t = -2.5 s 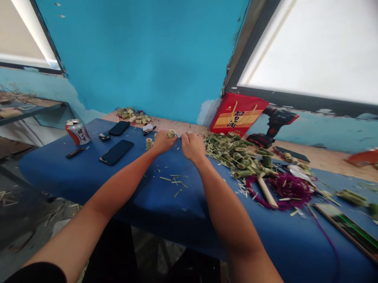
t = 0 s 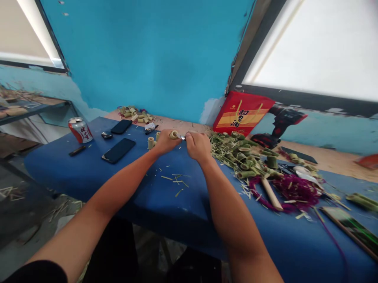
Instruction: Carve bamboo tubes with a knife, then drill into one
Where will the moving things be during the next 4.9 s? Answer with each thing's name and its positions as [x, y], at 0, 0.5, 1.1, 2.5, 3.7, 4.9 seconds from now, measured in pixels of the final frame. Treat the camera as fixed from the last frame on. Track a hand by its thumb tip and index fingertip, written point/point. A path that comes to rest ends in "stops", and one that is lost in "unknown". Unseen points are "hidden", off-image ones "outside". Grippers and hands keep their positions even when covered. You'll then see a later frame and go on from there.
small red-handled knife: [184, 138] [184, 139] [187, 137] [198, 135] [186, 138] [213, 133]
right hand: [188, 134]/[185, 141] [186, 136]/[185, 142] [194, 132]/[190, 139] [202, 133]/[198, 140] [191, 134]/[188, 141] [212, 133]/[207, 138]

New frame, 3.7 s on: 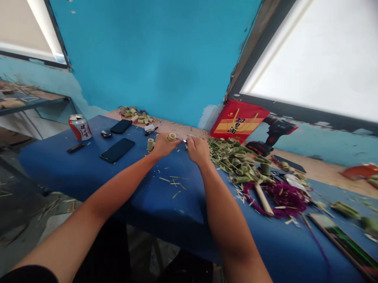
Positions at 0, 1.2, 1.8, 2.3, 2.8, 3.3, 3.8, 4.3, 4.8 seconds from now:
short bamboo tube: [171, 138] [178, 141] [174, 139] [173, 139] [174, 139] [174, 140] [178, 142] [173, 139] [171, 140]
small red-handled knife: [186, 141] [212, 138] [181, 143] [181, 143] [187, 141] [182, 142] [196, 141] [182, 143] [182, 140]
right hand: [191, 138]/[187, 145] [211, 138]/[205, 143] [185, 140]/[182, 147] [184, 139]/[180, 145] [193, 137]/[188, 145] [185, 139]/[182, 147] [196, 140]/[191, 147] [186, 139]/[183, 148] [191, 138]/[189, 144]

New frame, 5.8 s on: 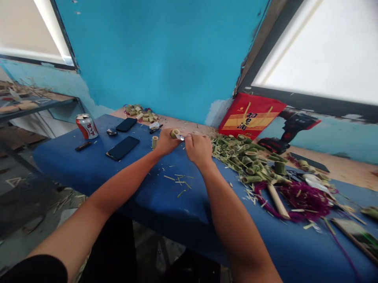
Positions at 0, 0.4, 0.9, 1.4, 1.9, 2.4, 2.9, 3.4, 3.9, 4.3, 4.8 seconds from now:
short bamboo tube: [175, 134] [176, 135] [177, 135] [181, 139] [177, 137] [178, 142] [179, 143] [176, 135] [179, 136] [177, 135] [175, 132]
small red-handled knife: [183, 138] [204, 134] [185, 138] [197, 136] [186, 140] [201, 134] [186, 145] [197, 129] [189, 134] [186, 134] [191, 131]
left hand: [183, 138]/[175, 140] [187, 138]/[179, 143] [184, 139]/[174, 143] [192, 142]/[181, 144] [184, 144]/[175, 144] [184, 151]/[175, 148] [185, 151]/[177, 149] [179, 131]/[180, 137] [184, 126]/[182, 136] [178, 128]/[179, 137] [174, 127]/[178, 131]
right hand: [187, 135]/[185, 141] [208, 133]/[203, 140] [188, 136]/[186, 144] [203, 133]/[198, 141] [189, 136]/[188, 145] [206, 133]/[202, 140] [188, 138]/[189, 149] [199, 128]/[194, 138] [188, 135]/[191, 141] [184, 136]/[191, 138] [192, 132]/[194, 138]

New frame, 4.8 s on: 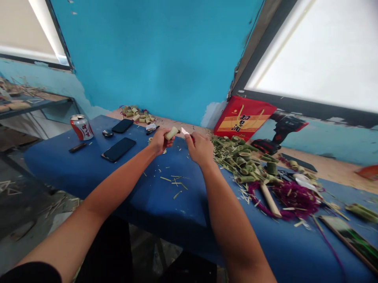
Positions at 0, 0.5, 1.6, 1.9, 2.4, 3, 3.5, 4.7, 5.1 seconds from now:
short bamboo tube: [171, 134] [175, 136] [176, 137] [178, 136] [177, 135] [178, 134] [176, 136] [176, 132] [181, 134]
small red-handled knife: [187, 134] [183, 137] [185, 135] [184, 136] [187, 133] [184, 137] [196, 132] [185, 136] [202, 133]
left hand: [170, 130]/[174, 134] [186, 137]/[182, 137] [181, 130]/[181, 135] [186, 135]/[182, 138] [185, 135]/[178, 138] [189, 140]/[183, 137] [186, 137]/[177, 140] [184, 137]/[181, 131] [187, 141]/[185, 136]
right hand: [188, 135]/[190, 140] [184, 140]/[184, 140] [187, 139]/[187, 141] [186, 141]/[186, 142] [189, 137]/[190, 140] [186, 141]/[184, 141] [195, 135]/[193, 139] [187, 140]/[187, 144] [203, 136]/[200, 141]

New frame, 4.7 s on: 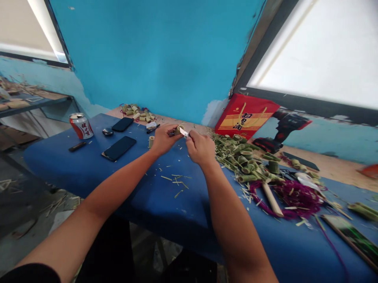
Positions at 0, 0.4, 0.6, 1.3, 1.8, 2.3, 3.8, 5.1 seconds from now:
small red-handled knife: [186, 134] [203, 131] [198, 131] [186, 136] [187, 135] [188, 132] [213, 132] [183, 135]
left hand: [184, 135]/[182, 129] [187, 139]/[185, 134] [184, 134]/[184, 130] [191, 138]/[184, 137] [189, 134]/[181, 137] [189, 135]/[180, 131] [184, 141]/[183, 132] [182, 134]/[176, 128]
right hand: [188, 138]/[188, 142] [204, 134]/[200, 139] [199, 133]/[196, 139] [189, 141]/[189, 142] [190, 137]/[191, 139] [190, 136]/[189, 141] [211, 133]/[208, 140] [182, 137]/[185, 143]

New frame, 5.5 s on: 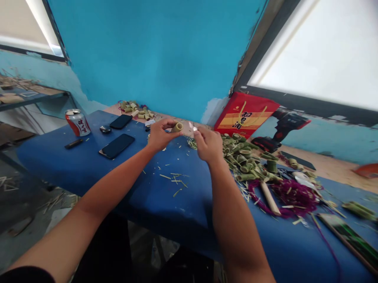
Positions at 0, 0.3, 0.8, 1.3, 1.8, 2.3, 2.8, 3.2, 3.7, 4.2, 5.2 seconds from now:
small red-handled knife: [194, 129] [185, 133] [188, 135] [192, 130] [187, 130] [187, 131] [191, 130] [188, 131] [188, 131] [207, 125] [183, 131]
left hand: [185, 133]/[178, 126] [183, 131]/[178, 126] [183, 134]/[180, 127] [186, 134]/[181, 128] [186, 132]/[184, 129] [185, 132]/[179, 132] [185, 132]/[181, 128] [186, 134]/[181, 134] [187, 132]/[184, 132] [187, 135]/[183, 129] [182, 132]/[177, 126]
right hand: [196, 131]/[195, 140] [184, 135]/[186, 143] [186, 136]/[190, 141] [192, 131]/[193, 140] [186, 131]/[189, 140] [186, 132]/[191, 136] [191, 131]/[191, 139] [193, 132]/[194, 137] [188, 133]/[189, 141] [205, 127]/[201, 136] [183, 134]/[184, 142]

